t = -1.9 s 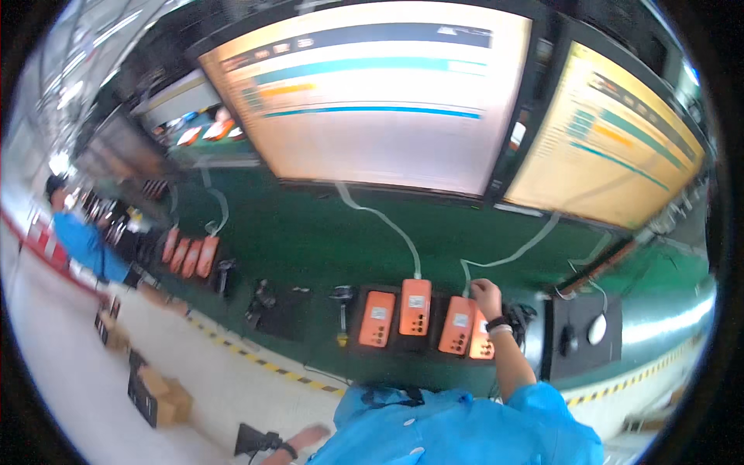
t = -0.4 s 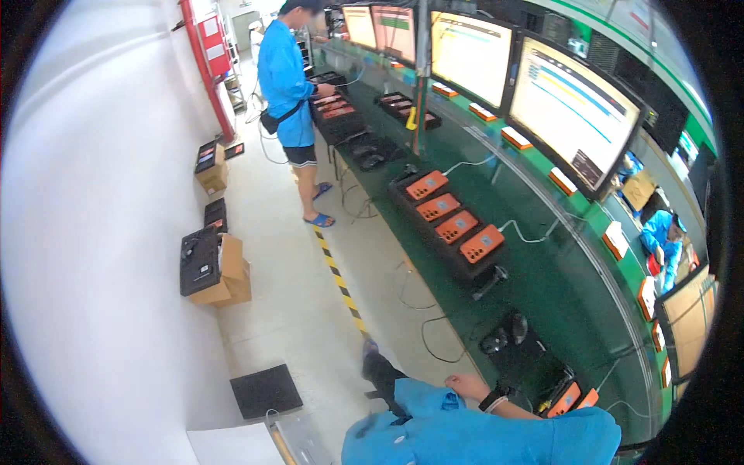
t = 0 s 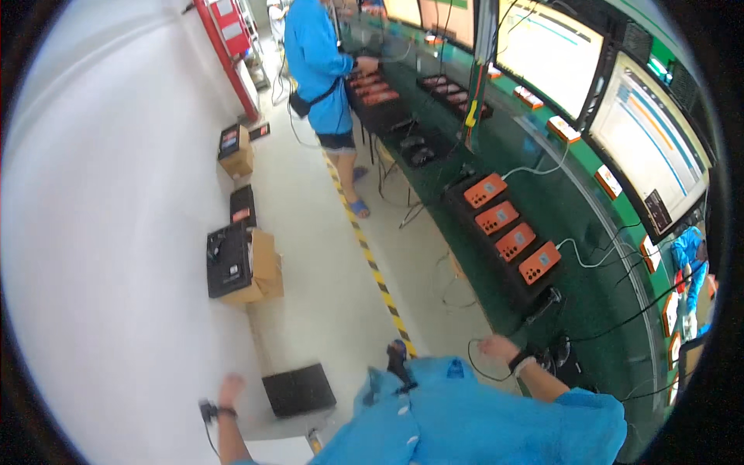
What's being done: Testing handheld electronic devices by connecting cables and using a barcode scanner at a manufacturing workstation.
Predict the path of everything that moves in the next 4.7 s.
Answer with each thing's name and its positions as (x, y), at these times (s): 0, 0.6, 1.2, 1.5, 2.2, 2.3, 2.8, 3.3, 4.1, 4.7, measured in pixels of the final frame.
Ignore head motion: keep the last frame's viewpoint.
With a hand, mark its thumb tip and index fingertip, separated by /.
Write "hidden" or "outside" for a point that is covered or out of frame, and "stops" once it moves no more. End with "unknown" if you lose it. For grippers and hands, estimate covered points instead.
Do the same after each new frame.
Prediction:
left hand: (241, 377)/(241, 373) (419, 121)/(425, 118) (486, 139)/(490, 138) (526, 143)/(531, 144) (489, 193)/(488, 199) (473, 205)/(473, 201) (474, 201)/(474, 185) (470, 196)/(472, 187) stops
right hand: (478, 352)/(478, 351) (397, 219)/(403, 197) (430, 207)/(447, 197) (473, 207)/(487, 192) (506, 250)/(511, 254) (511, 276)/(523, 278) (530, 308)/(536, 318) (529, 309)/(533, 320) (523, 312)/(526, 320) (523, 310)/(528, 318)

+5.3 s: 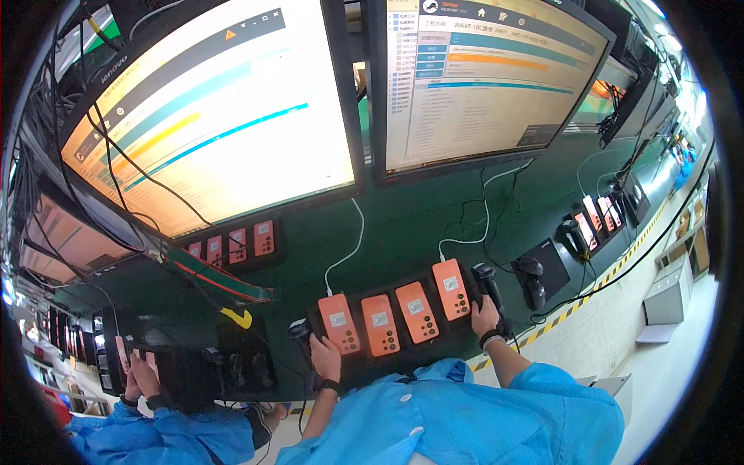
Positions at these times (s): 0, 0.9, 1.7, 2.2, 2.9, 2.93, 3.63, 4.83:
black barcode scanner: (487, 282) (487, 282) (487, 282) (489, 288) (492, 296) (490, 295) (433, 313) (435, 308)
white USB cable: (486, 231) (486, 231) (492, 231) (495, 210) (526, 225) (522, 225) (483, 232) (483, 231)
left hand: (324, 338)/(312, 334) (324, 338)/(312, 334) (398, 309)/(393, 298) (417, 305)/(401, 275) stops
right hand: (474, 302)/(482, 298) (474, 304)/(482, 298) (448, 259)/(452, 264) (474, 253)/(477, 253) (488, 287)/(506, 285) (485, 290)/(501, 286) (433, 325)/(448, 310) (435, 324)/(450, 305)

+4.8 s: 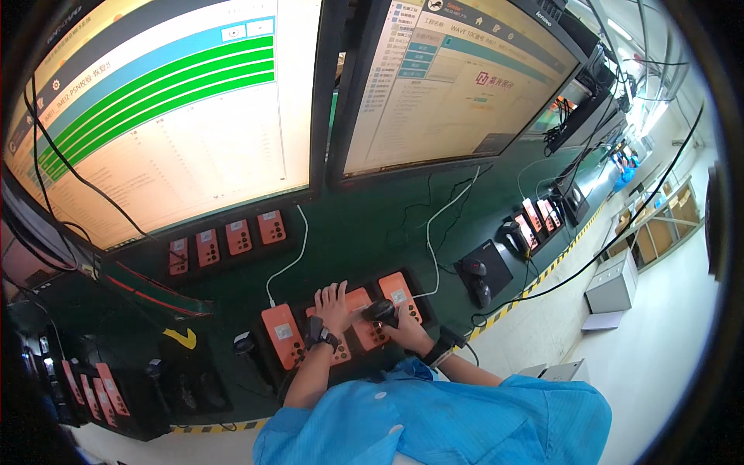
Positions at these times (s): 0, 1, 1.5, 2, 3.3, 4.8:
orange smartphone: (365, 320) (362, 318) (369, 317) (376, 321) (366, 302) (366, 302)
black barcode scanner: (382, 313) (431, 279) stops
black barcode scanner: (249, 352) (249, 352) (249, 352) (249, 352) (256, 356) (324, 351)
white USB cable: (300, 256) (300, 256) (300, 256) (300, 256) (296, 270) (336, 250)
white USB cable: (429, 235) (456, 226) (429, 224) (417, 228) (411, 227) (411, 227)
left hand: (360, 308)/(342, 283) (368, 333)/(342, 323) (367, 319)/(358, 309) (377, 316)/(370, 308) (271, 370)/(259, 370) (334, 354)/(324, 352)
right hand: (384, 329)/(397, 309) (427, 285)/(439, 279) (405, 294)/(403, 289) (378, 305)/(375, 301) (277, 309)/(284, 309) (329, 323)/(328, 299)

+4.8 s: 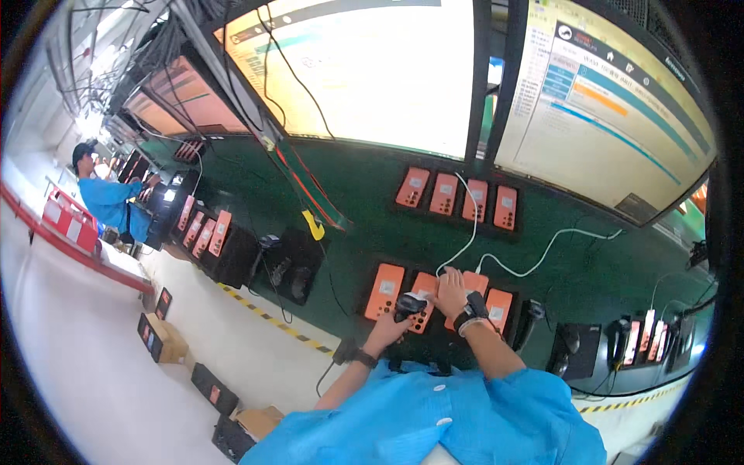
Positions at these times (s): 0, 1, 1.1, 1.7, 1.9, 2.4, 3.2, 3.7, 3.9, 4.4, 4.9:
black barcode scanner: (407, 307) (353, 271) (353, 271) (353, 271) (353, 271) (353, 271) (353, 271) (353, 271) (353, 271) hidden hidden
white USB cable: (473, 235) (484, 247) (484, 247) (493, 246) (483, 249) (479, 242) (463, 218) stops
left hand: (413, 317)/(407, 312) (384, 275)/(367, 261) (394, 276)/(378, 259) (414, 301)/(411, 292) (414, 306)/(412, 297) (394, 304)/(393, 297) (384, 368)/(385, 368) (426, 390)/(424, 391) (439, 404)/(436, 401) (546, 408)/(542, 406) (605, 371)/(602, 373)
right hand: (429, 294)/(443, 274) (418, 303)/(432, 297) (419, 302)/(432, 296) (433, 292)/(432, 285) (420, 294)/(419, 289) (418, 295)/(419, 287) (467, 366)/(466, 360) (495, 440)/(493, 438) (505, 434)/(501, 432) (570, 430)/(564, 429) (614, 382)/(609, 385)

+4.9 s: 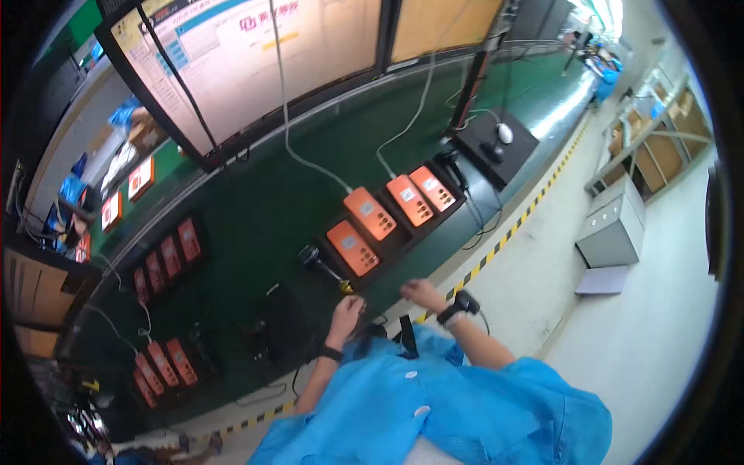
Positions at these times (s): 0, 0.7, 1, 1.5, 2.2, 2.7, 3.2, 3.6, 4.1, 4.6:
white USB cable: (291, 151) (308, 146) (311, 157) (281, 131) stops
white USB cable: (413, 121) (413, 121) (413, 121) (420, 101) (433, 102) (461, 101) stops
black foam tray of orange phones: (165, 264) (165, 264) (165, 264) (165, 264) (165, 264) (165, 264) (201, 244) (224, 226) (334, 185) (395, 208)
orange smartphone: (189, 239) (189, 239) (189, 239) (189, 239) (189, 239) (189, 239) (189, 239) (261, 191) (383, 160) (440, 170)
left hand: (360, 300)/(363, 302) (398, 376)/(400, 375) (406, 369)/(407, 368) (386, 360)/(393, 360) (380, 336)/(382, 335) (374, 337)/(376, 337) (382, 354)/(386, 354) (367, 327)/(366, 326) (386, 264)/(383, 262) (347, 277)/(334, 273)
right hand: (402, 290)/(405, 293) (352, 198)/(362, 200) (360, 199)/(366, 198) (381, 186)/(382, 172) (387, 184)/(392, 185) (361, 201)/(360, 201) (256, 228)/(253, 227) (279, 194)/(277, 195) (412, 172)/(410, 172) (470, 184)/(456, 179)

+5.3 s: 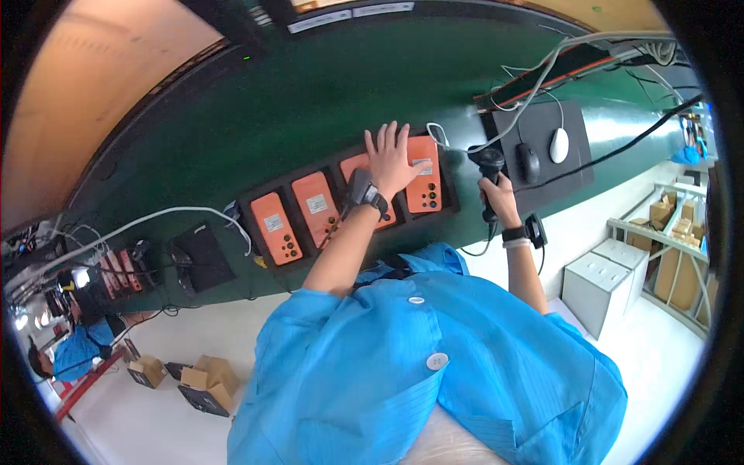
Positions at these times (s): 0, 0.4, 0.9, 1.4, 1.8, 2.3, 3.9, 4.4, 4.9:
white USB cable: (163, 213) (163, 213) (163, 213) (163, 213) (163, 213) (163, 213) (200, 151) (198, 145) (198, 132)
white USB cable: (511, 123) (511, 123) (511, 123) (499, 86) (531, 163) (519, 210) (464, 82) stops
orange smartphone: (423, 174) (423, 174) (423, 174) (420, 174) (431, 181) (433, 188) (409, 172) stops
black barcode scanner: (489, 172) (451, 186) (476, 151) (471, 146) stops
black barcode scanner with yellow tape: (238, 224) (238, 224) (238, 224) (238, 224) (238, 224) (238, 224) (250, 234) (265, 239) (247, 227)
left hand: (426, 161)/(406, 126) (430, 165)/(410, 126) (423, 167)/(405, 138) (415, 152)/(407, 149) (432, 165)/(430, 155) (433, 177)/(433, 164) (266, 239)/(267, 237) (278, 247)/(283, 255) (260, 225)/(257, 225)
right hand: (480, 181)/(482, 182) (448, 206)/(448, 205) (466, 164)/(472, 158) (435, 140)/(436, 137) (451, 141)/(448, 137) (446, 162)/(443, 158) (296, 207)/(296, 192) (293, 198)/(293, 188) (290, 218)/(294, 201)

